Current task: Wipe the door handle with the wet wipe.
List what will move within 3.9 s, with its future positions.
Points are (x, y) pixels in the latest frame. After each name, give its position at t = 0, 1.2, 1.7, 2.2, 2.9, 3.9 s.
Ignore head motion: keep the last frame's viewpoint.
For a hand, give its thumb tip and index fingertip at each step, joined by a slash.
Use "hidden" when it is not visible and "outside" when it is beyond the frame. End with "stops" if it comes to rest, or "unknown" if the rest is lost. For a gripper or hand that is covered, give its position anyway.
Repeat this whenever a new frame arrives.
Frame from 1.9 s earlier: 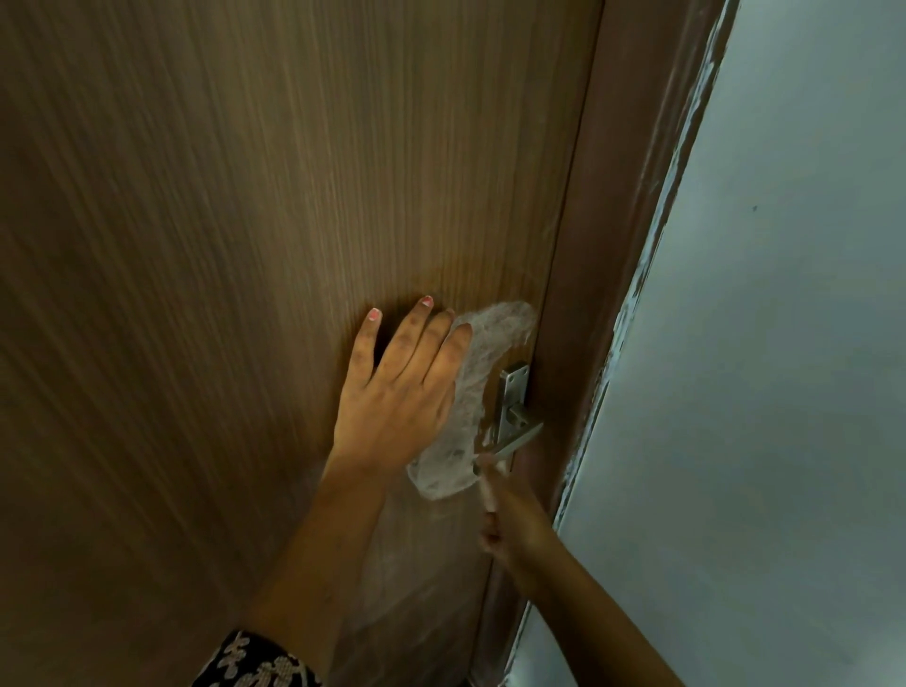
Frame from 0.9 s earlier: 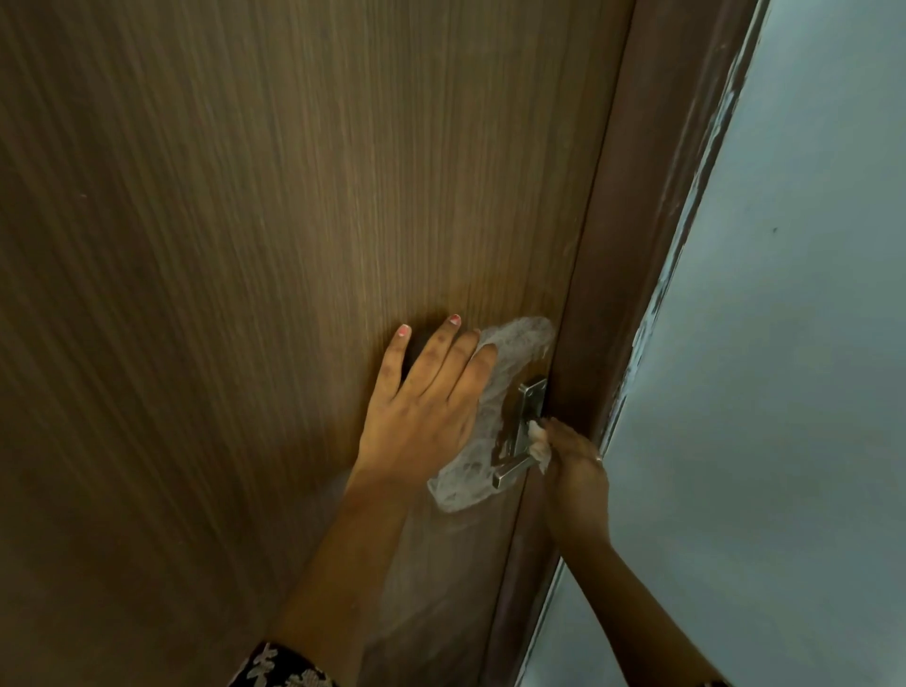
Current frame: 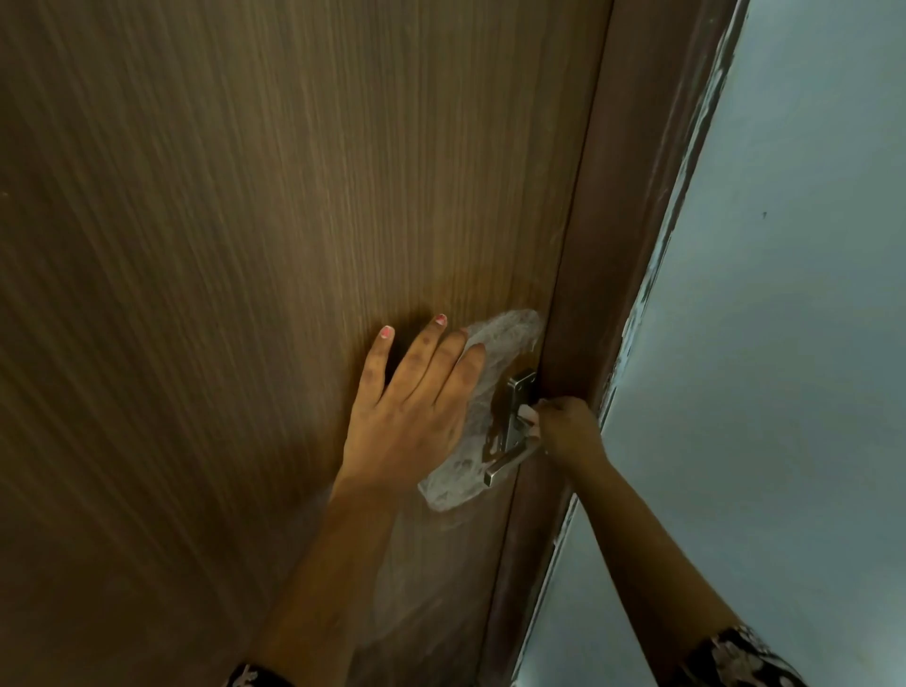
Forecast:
crumpled white wet wipe: (529, 418) (544, 434) (534, 461) (537, 448) (489, 464) (496, 465)
right hand: (533, 400)/(524, 416) (543, 417)/(528, 417) (535, 446)/(529, 445) (527, 436)/(515, 428) (497, 468)/(513, 461) (510, 468)/(523, 461)

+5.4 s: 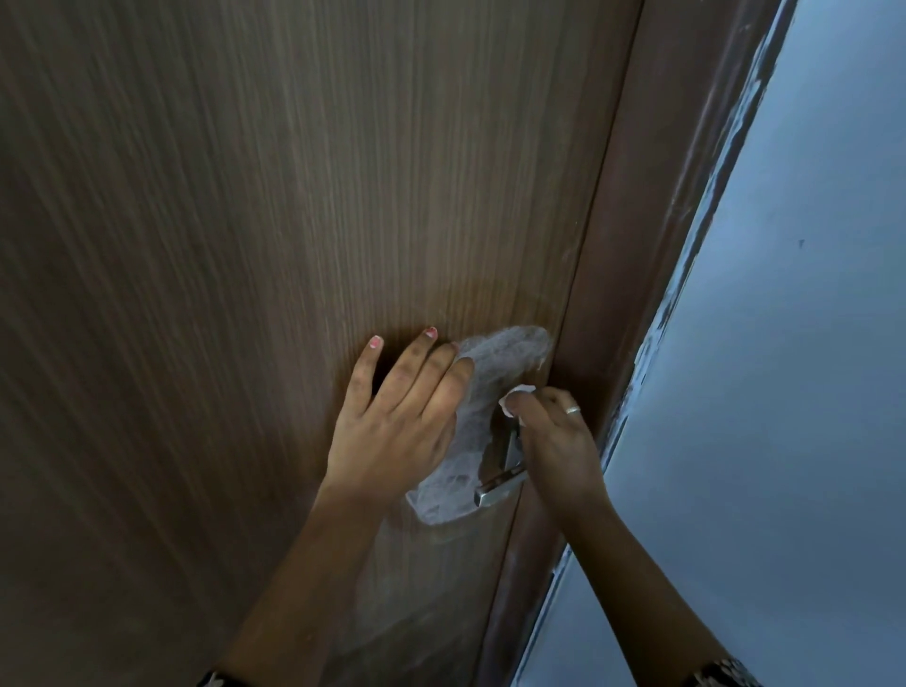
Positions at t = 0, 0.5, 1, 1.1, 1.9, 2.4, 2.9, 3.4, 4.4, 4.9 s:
crumpled white wet wipe: (515, 397) (535, 418) (543, 433) (543, 435) (541, 432) hidden hidden hidden (562, 462) (527, 444)
right hand: (514, 430)/(509, 407) (542, 416)/(540, 405) (540, 424)/(529, 460) (543, 432)/(531, 451) (535, 455)/(535, 436) (521, 480)/(514, 474) (530, 485)/(528, 473) (536, 467)/(530, 460) (570, 481)/(573, 461) (539, 451)/(526, 437)

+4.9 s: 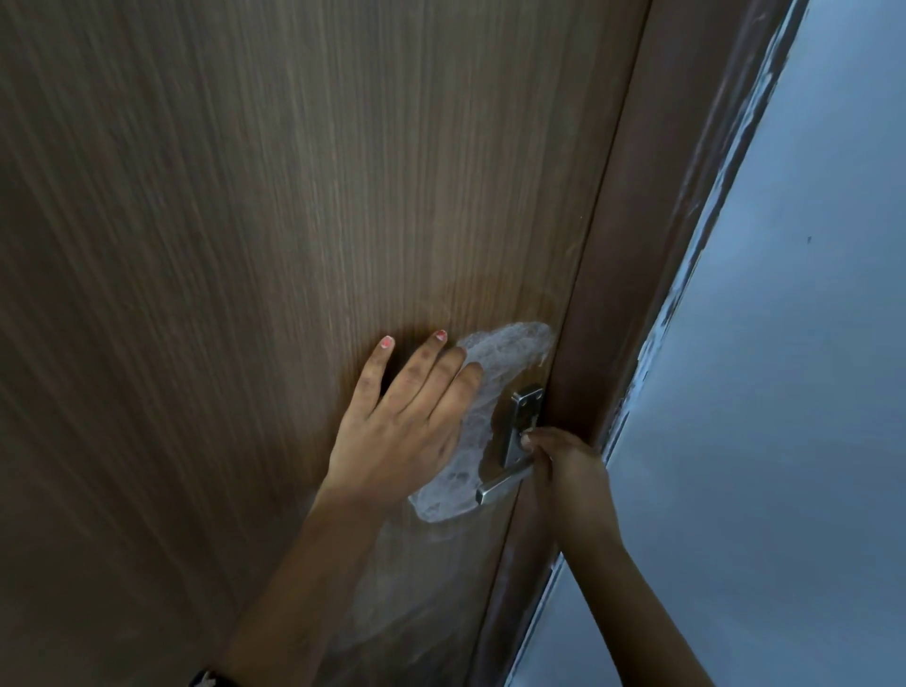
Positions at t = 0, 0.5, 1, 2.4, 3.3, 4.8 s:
crumpled white wet wipe: (527, 441) (496, 473) (524, 479) (529, 460) (536, 365) (557, 323)
left hand: (452, 389)/(459, 355) (450, 391)/(457, 354) (452, 403)/(462, 366) (346, 427)/(357, 368) (376, 361)/(387, 301) (375, 352)/(397, 292)
right hand: (539, 448)/(526, 434) (513, 484)/(494, 475) (525, 468)/(520, 449) (534, 450)/(517, 442) (571, 347)/(569, 326) (485, 341)/(540, 312)

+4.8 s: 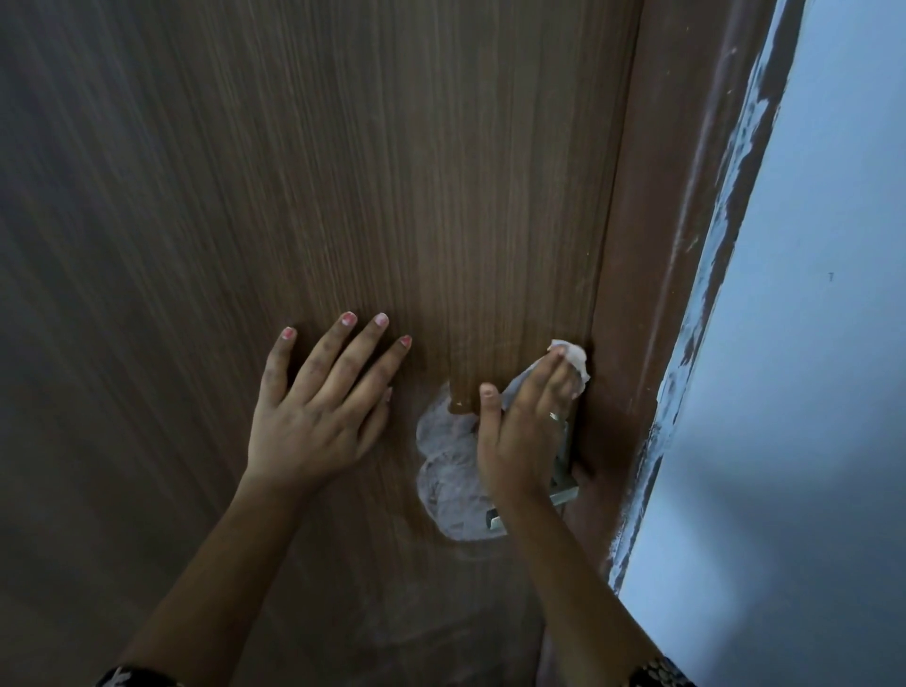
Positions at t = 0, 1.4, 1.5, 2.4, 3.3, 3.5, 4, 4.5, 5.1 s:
crumpled white wet wipe: (569, 360) (551, 384) (549, 386) (448, 418) (424, 468) (490, 457) (505, 466) (497, 479) (409, 494)
left hand: (381, 382)/(394, 332) (373, 391)/(400, 344) (376, 391)/(401, 344) (375, 395)/(403, 350) (374, 400)/(404, 361) (370, 405)/(400, 367) (374, 417)/(396, 379) stops

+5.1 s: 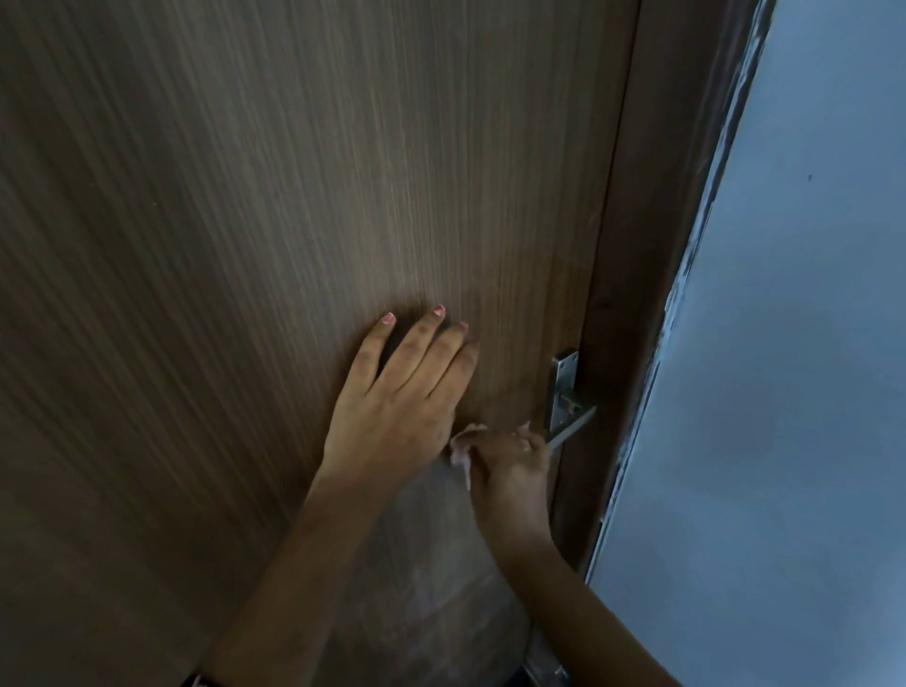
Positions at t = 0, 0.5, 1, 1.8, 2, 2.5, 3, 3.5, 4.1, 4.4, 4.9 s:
crumpled white wet wipe: (463, 448) (454, 491) (467, 491) (507, 457) (524, 462) (520, 462) (520, 485) (511, 485) (546, 466) (492, 504) (514, 497)
left hand: (447, 366)/(456, 330) (443, 367)/(455, 331) (445, 365)/(454, 330) (445, 366)/(455, 332) (447, 366)/(455, 333) (442, 365)/(454, 327) (446, 365)/(455, 330) (442, 365)/(451, 328) (442, 364)/(453, 330) (443, 366)/(450, 335) (438, 378)/(447, 346)
right hand: (468, 453)/(451, 449) (463, 499)/(451, 494) (475, 483)/(476, 466) (515, 451)/(513, 441) (532, 457)/(534, 448) (526, 455)/(523, 446) (526, 479)/(531, 471) (517, 477)/(521, 469) (564, 455)/(558, 454) (498, 502)/(504, 489) (518, 488)/(515, 490)

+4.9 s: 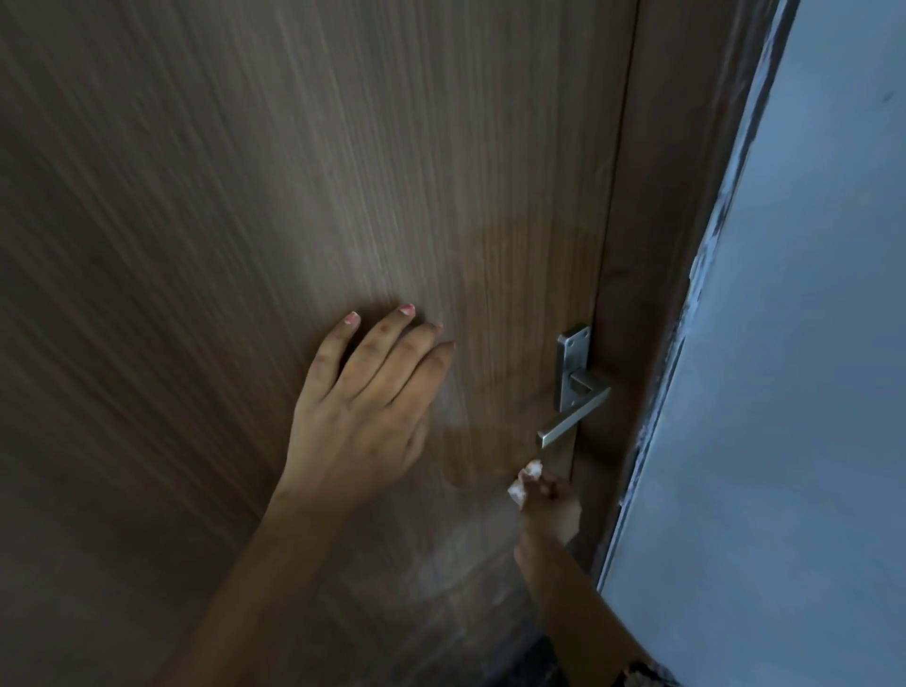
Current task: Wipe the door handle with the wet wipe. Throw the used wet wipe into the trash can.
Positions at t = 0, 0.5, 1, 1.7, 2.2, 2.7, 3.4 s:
crumpled white wet wipe: (524, 482) (460, 388) (446, 439) (594, 499) outside outside outside
left hand: (417, 368)/(430, 331) (382, 402)/(406, 350) (379, 445)/(402, 390) (471, 525)/(494, 474) outside/(781, 650) outside outside
right hand: (529, 473)/(526, 474) (468, 387)/(467, 363) (447, 461)/(435, 441) (605, 493)/(595, 489) (896, 676)/(878, 672) outside outside

